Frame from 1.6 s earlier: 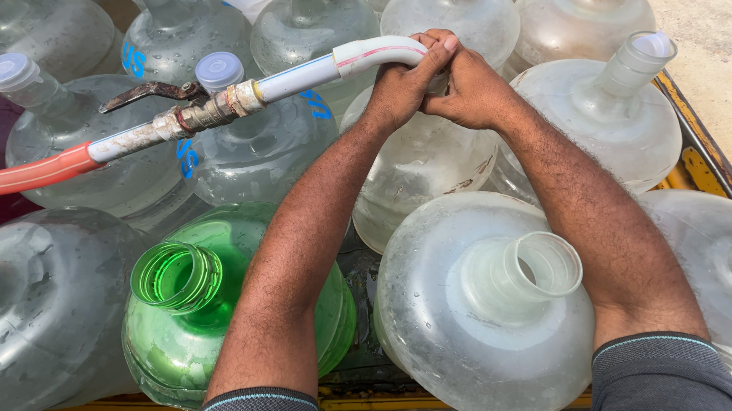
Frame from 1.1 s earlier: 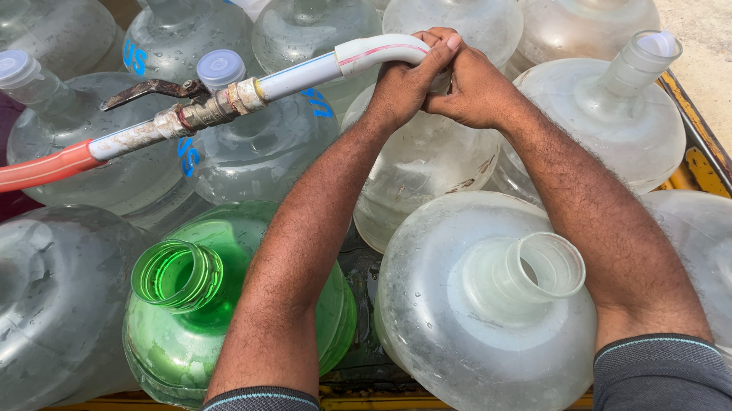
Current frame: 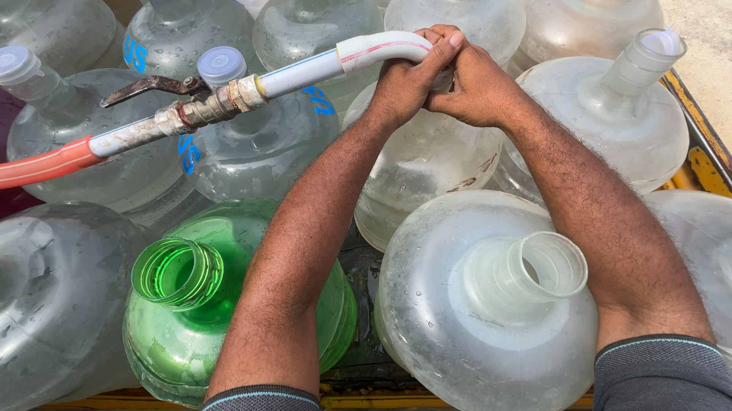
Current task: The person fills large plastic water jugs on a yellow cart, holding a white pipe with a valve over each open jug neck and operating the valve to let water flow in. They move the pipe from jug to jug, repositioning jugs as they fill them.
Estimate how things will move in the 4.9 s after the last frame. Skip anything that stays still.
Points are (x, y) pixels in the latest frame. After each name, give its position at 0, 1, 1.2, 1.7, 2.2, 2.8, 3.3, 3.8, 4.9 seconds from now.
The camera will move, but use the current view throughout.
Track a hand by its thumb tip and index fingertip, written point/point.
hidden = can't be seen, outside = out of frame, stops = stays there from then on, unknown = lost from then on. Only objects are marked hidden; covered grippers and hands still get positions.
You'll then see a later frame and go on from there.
white pipe with metal valve and orange hose: (261, 89) (263, 88) (263, 87) (261, 88) (261, 87) (262, 87) (262, 87) (260, 87) (291, 77)
left hand: (455, 45)/(449, 56) (457, 44)/(452, 54) (456, 44)/(451, 54) (456, 45)/(450, 54) (455, 44)/(450, 54) (456, 44)/(451, 54) (456, 45)/(451, 54) (456, 45)/(450, 55) (469, 40)/(476, 42)
right hand: (421, 103)/(418, 38) (420, 102)/(416, 39) (418, 103)/(416, 39) (422, 103)/(418, 38) (421, 102)/(417, 38) (418, 104)/(416, 38) (420, 103)/(417, 38) (418, 103)/(417, 38) (436, 96)/(430, 46)

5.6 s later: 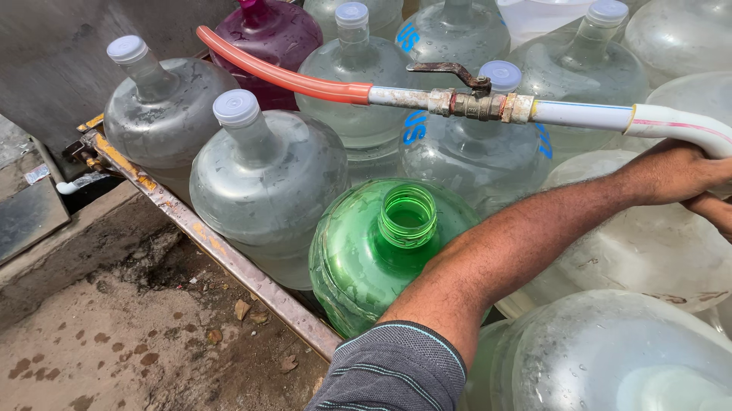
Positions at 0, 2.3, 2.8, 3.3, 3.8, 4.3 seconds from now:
white pipe with metal valve and orange hose: (534, 111) hidden hidden (531, 112) (490, 106) (490, 105)

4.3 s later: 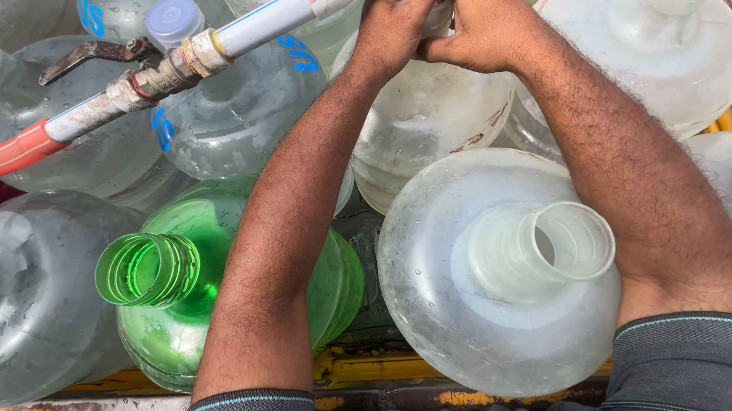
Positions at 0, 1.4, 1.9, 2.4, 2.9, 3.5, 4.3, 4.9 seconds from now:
white pipe with metal valve and orange hose: (220, 45) (235, 40) (245, 35) (255, 28) (265, 21) (263, 24) (256, 40) (256, 39)
right hand: (423, 62)/(433, 10) (418, 54)/outside (425, 50)/outside (431, 47)/outside (436, 40)/outside (435, 44)/outside (437, 49)/outside (434, 49)/outside

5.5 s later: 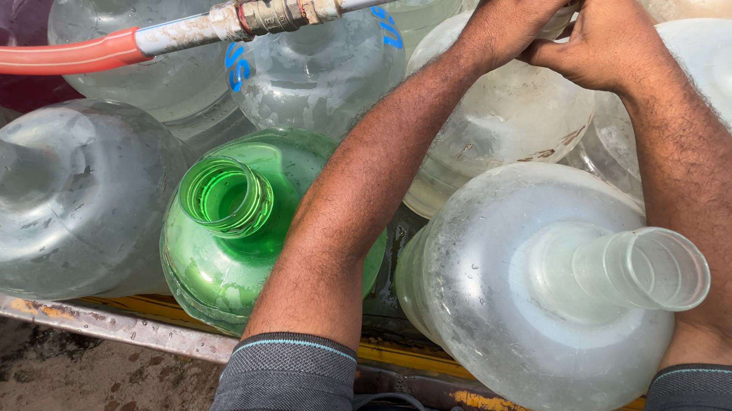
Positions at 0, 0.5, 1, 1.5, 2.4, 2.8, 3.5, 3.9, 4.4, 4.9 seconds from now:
white pipe with metal valve and orange hose: (339, 5) (333, 2) outside outside (318, 4) (316, 2) outside (329, 0) stops
left hand: outside/(560, 1) outside/(553, 1) outside outside outside outside outside outside stops
right hand: (521, 61)/(544, 13) (516, 62)/(541, 14) (519, 59)/outside (506, 56)/outside (461, 51)/outside (461, 53)/outside (506, 64)/outside (525, 53)/outside (530, 45)/outside (542, 35)/outside

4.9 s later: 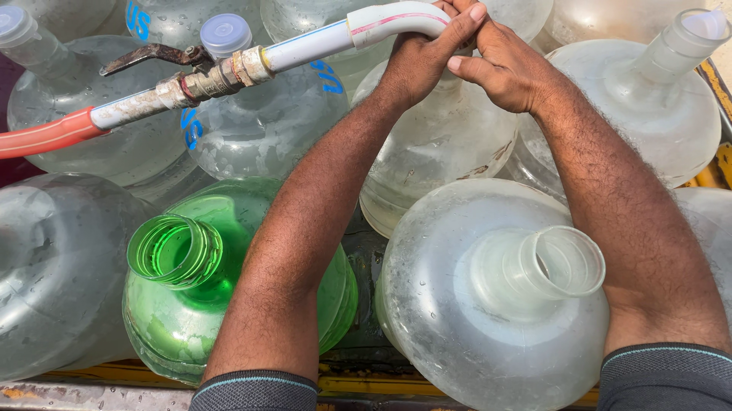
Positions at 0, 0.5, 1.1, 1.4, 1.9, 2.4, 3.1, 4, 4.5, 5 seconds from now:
right hand: (455, 69)/(441, 3) (451, 76)/outside (443, 84)/outside (444, 82)/outside (452, 71)/outside (453, 55)/outside (451, 55)/outside (452, 53)/outside (451, 53)/outside (450, 54)/outside

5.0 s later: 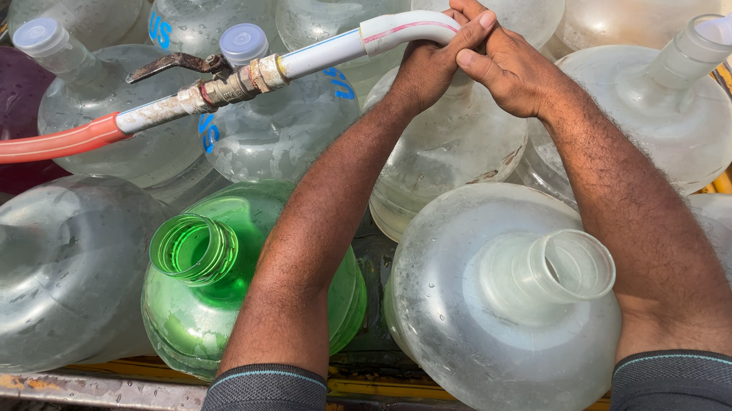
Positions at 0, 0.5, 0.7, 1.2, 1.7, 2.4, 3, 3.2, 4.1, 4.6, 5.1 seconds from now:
left hand: (486, 26)/(474, 45) (486, 27)/(476, 46) (487, 25)/(477, 44) (486, 27)/(477, 44) (487, 26)/(476, 45) (486, 26)/(478, 45) (487, 26)/(479, 45) (485, 26)/(478, 45) (485, 25)/(479, 42) (474, 28)/(462, 30) (186, 76)/(147, 62)
right hand: (460, 61)/outside (462, 59)/(453, 2) (461, 59)/(455, 2) (462, 59)/(453, 4) (462, 60)/(452, 3) (464, 60)/(452, 7) (462, 58)/(452, 4) (463, 59)/(452, 5) (462, 59)/(451, 12) outside/(459, 8) (408, 43)/(415, 15)

